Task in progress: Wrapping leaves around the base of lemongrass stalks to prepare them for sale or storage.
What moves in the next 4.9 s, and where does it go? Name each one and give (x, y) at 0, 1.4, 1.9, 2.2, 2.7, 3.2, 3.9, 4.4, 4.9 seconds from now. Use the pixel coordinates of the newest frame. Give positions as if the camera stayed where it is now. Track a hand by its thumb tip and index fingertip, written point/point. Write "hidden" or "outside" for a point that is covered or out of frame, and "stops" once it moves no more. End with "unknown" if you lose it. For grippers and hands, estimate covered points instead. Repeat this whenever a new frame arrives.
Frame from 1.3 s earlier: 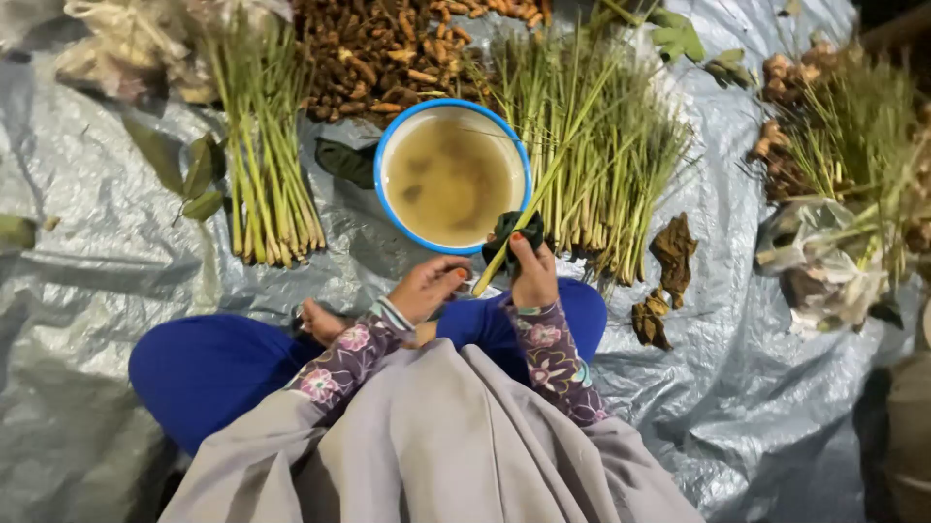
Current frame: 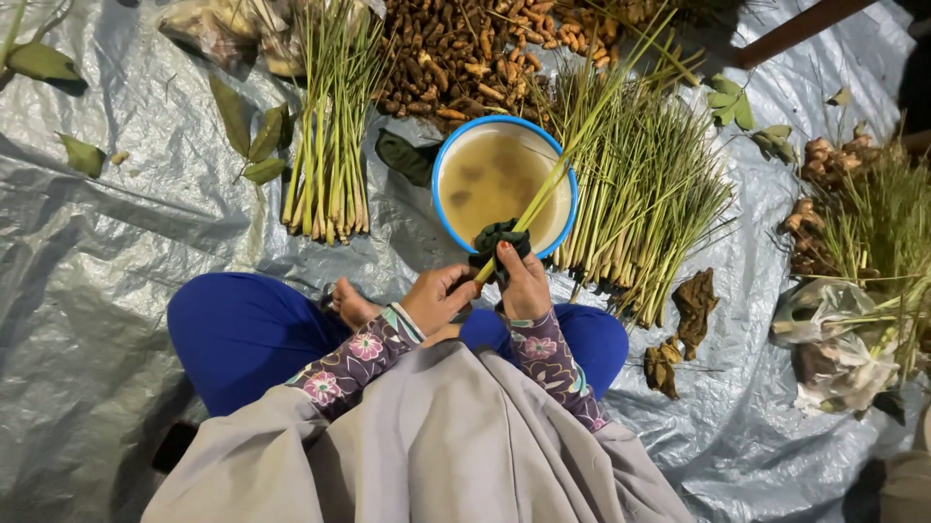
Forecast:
single lemongrass stalk: (550, 183) (509, 210) (497, 216) (500, 222) (501, 234) (499, 239) (481, 257) (463, 242) (476, 224)
dark green cloth: (499, 247) (501, 232) (506, 239) (506, 238) (523, 233) (537, 225) (570, 216) (596, 212) (469, 252)
left hand: (482, 283)/(483, 278) (472, 259)/(475, 270) (468, 263)/(470, 271) (470, 266)/(472, 274) (471, 272)/(469, 280) (464, 279)/(463, 288) (450, 290)/(450, 299) (438, 280)/(440, 289) (450, 265)/(451, 276)
right hand: (501, 240)/(497, 240) (501, 226)/(497, 228) (501, 231)/(504, 231) (504, 229)/(505, 227) (529, 223)/(530, 219) (539, 211)/(536, 210) (576, 200)/(578, 194) (629, 207)/(615, 193) (467, 242)/(456, 237)

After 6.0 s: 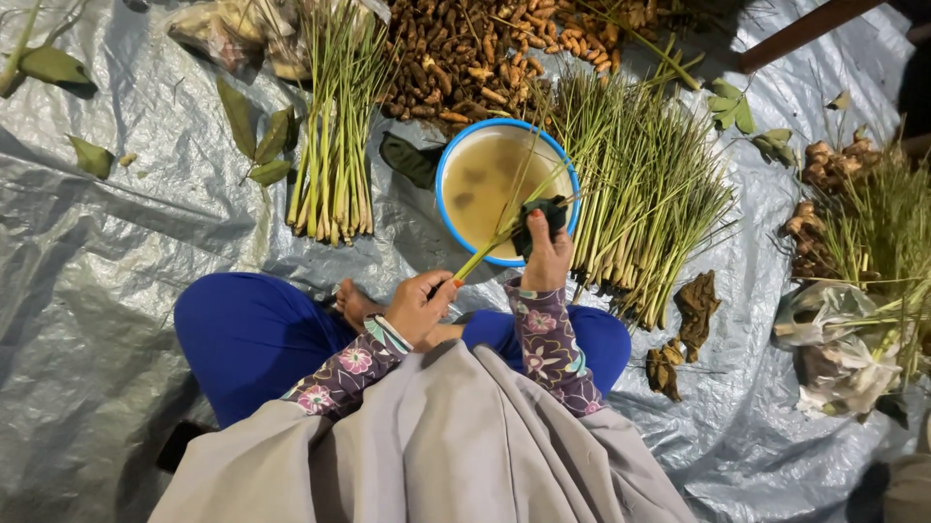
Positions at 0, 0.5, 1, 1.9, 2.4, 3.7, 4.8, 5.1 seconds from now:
single lemongrass stalk: (492, 244) (484, 256) (482, 261) (491, 239) (493, 250) (477, 264) (461, 221) (478, 232)
dark green cloth: (540, 224) (563, 217) (589, 213) (503, 234) (514, 235) (573, 205) (476, 249) (476, 243)
left hand: (455, 281)/(459, 285) (448, 285)/(455, 290) (443, 297)/(448, 302) (454, 281)/(460, 283) (453, 285)/(459, 287) (432, 298)/(439, 298) (435, 260)/(435, 256) (446, 270)/(444, 268)
right hand: (533, 210)/(534, 210) (564, 203)/(563, 201) (596, 199)/(593, 197) (515, 241)/(511, 234) (507, 225)/(512, 223) (580, 186)/(577, 187) (482, 228)/(462, 241) (475, 226)/(473, 234)

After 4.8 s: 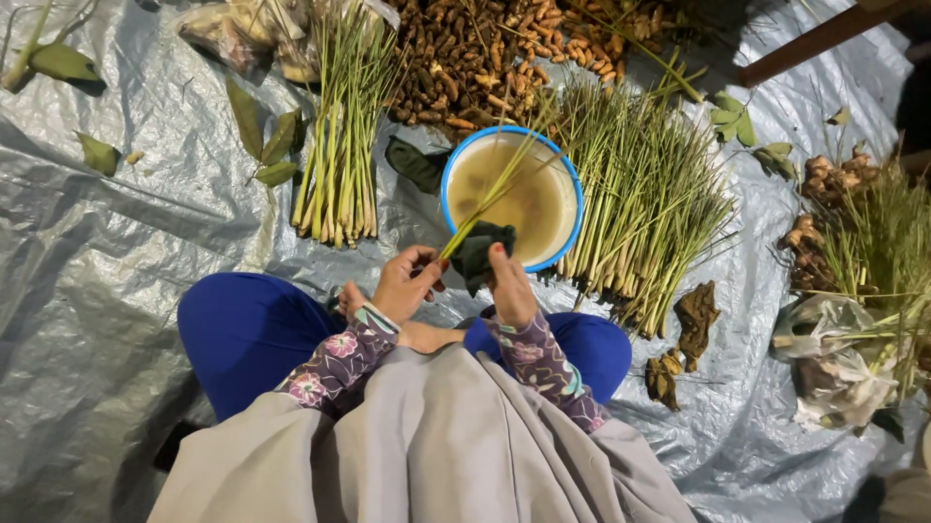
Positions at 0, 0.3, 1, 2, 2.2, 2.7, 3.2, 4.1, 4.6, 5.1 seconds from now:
single lemongrass stalk: (467, 225) (484, 236) (486, 247) (470, 263) (462, 262) (449, 224) (478, 230) (487, 241) (479, 253) (469, 260)
dark green cloth: (482, 253) (482, 247) (512, 231) (574, 213) (585, 212) (496, 251) (470, 248) (510, 220) (541, 206) (568, 202)
left hand: (440, 263)/(440, 259) (451, 273)/(449, 271) (455, 282)/(454, 277) (434, 296)/(431, 291) (425, 295)/(424, 291) (431, 255)/(430, 255) (453, 266)/(456, 263) (452, 279)/(454, 269) (443, 285)/(446, 277) (424, 292)/(426, 282)
right hand: (489, 233)/(468, 244) (482, 230)/(479, 238) (520, 213)/(517, 215) (589, 200)/(586, 200) (607, 191)/(602, 191) (526, 217)/(505, 227) (468, 238)/(467, 244) (522, 195)/(518, 197) (560, 189)/(553, 186) (589, 183)/(581, 182)

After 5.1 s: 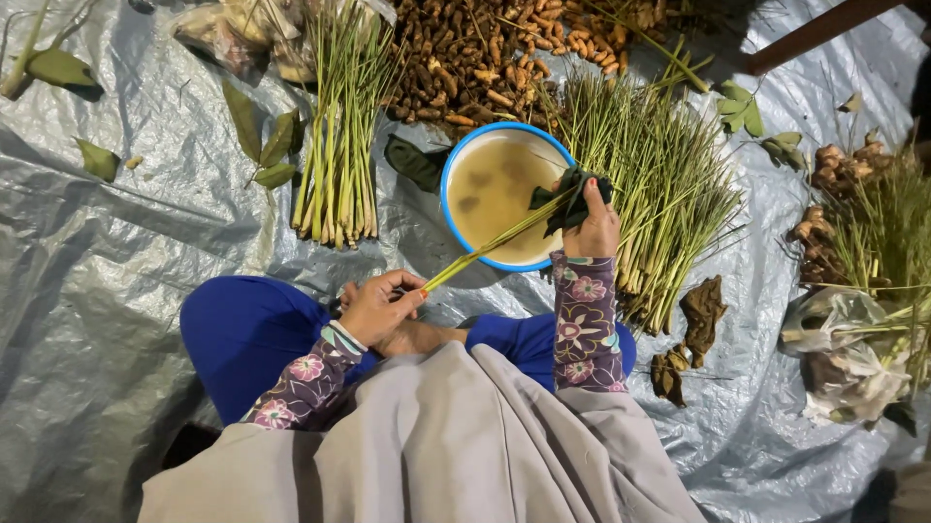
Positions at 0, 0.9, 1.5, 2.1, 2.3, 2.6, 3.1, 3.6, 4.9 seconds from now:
single lemongrass stalk: (468, 260) (424, 219) (486, 220) (501, 227) (477, 181) (495, 199) (513, 206) (489, 181) (497, 302)
dark green cloth: (569, 199) (613, 200) (472, 239) (528, 210) (485, 235) (460, 246) (491, 229) (515, 214) (469, 247)
left hand: (423, 294)/(426, 283) (401, 260)/(400, 253) (461, 260)/(453, 245) (446, 272)/(450, 267) (434, 245)/(438, 244) (455, 262)/(463, 250) (454, 279)/(460, 268) (434, 262)/(444, 259) (442, 253)/(457, 225)
right hand: (590, 179)/(582, 179) (652, 192)/(633, 179) (468, 234)/(468, 235) (546, 187)/(538, 186) (511, 202)/(517, 209) (459, 243)/(452, 254) (499, 203)/(494, 208) (538, 182)/(519, 189) (452, 238)/(454, 259)

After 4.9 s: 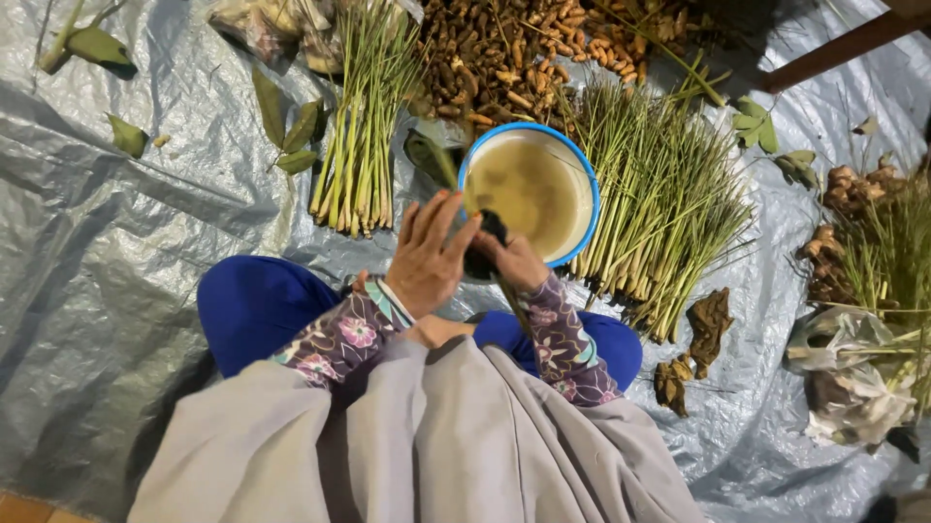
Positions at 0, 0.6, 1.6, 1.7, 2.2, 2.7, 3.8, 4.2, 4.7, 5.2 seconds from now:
single lemongrass stalk: (511, 295) (413, 267) (494, 247) (493, 249) (480, 270) (473, 282) (486, 261) (486, 271) (484, 275) (468, 232)
dark green cloth: (486, 240) (534, 220) (502, 232) (510, 229) (546, 216) (548, 224) (504, 229) (530, 215) (550, 212) (553, 208)
left hand: (460, 243)/(478, 215) (437, 276)/(420, 278) (478, 268)/(471, 273) (477, 272)/(472, 275) (465, 288)/(455, 296) (462, 296)/(451, 302) (472, 263)/(477, 293) (472, 278)/(475, 306) (466, 286)/(475, 309) (453, 252)/(460, 266)
right hand: (470, 229)/(471, 251) (522, 227)/(524, 228) (515, 211)/(507, 216) (532, 204)/(523, 208) (564, 196)/(557, 198) (588, 191)/(561, 205) (525, 211)/(520, 215) (553, 192)/(548, 199) (576, 183)/(568, 189) (602, 198)/(576, 180)

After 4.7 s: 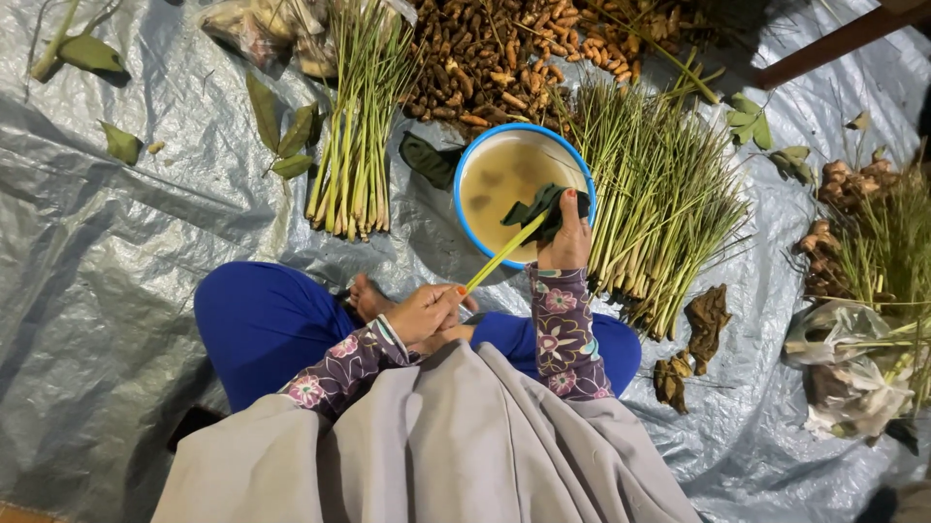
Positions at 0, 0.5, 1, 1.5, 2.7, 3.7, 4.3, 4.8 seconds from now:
single lemongrass stalk: (480, 276) (464, 234) (482, 235) (483, 250) (487, 275) (475, 218) (483, 228) (486, 240)
dark green cloth: (545, 212) (548, 209) (470, 241) (491, 226) (551, 198) (494, 234) (492, 246) (487, 244)
left hand: (462, 287)/(472, 311) (449, 254)/(456, 268) (461, 252)/(466, 271) (468, 262)/(466, 285) (475, 283)/(478, 303) (463, 239)/(466, 247) (466, 251)/(469, 256) (466, 268)/(466, 276)
right hand: (570, 183)/(563, 189) (596, 198)/(570, 180) (483, 239)/(472, 248) (527, 205)/(518, 208) (590, 182)/(567, 179) (480, 255)/(482, 264) (491, 252)/(496, 239) (474, 248)/(501, 257)

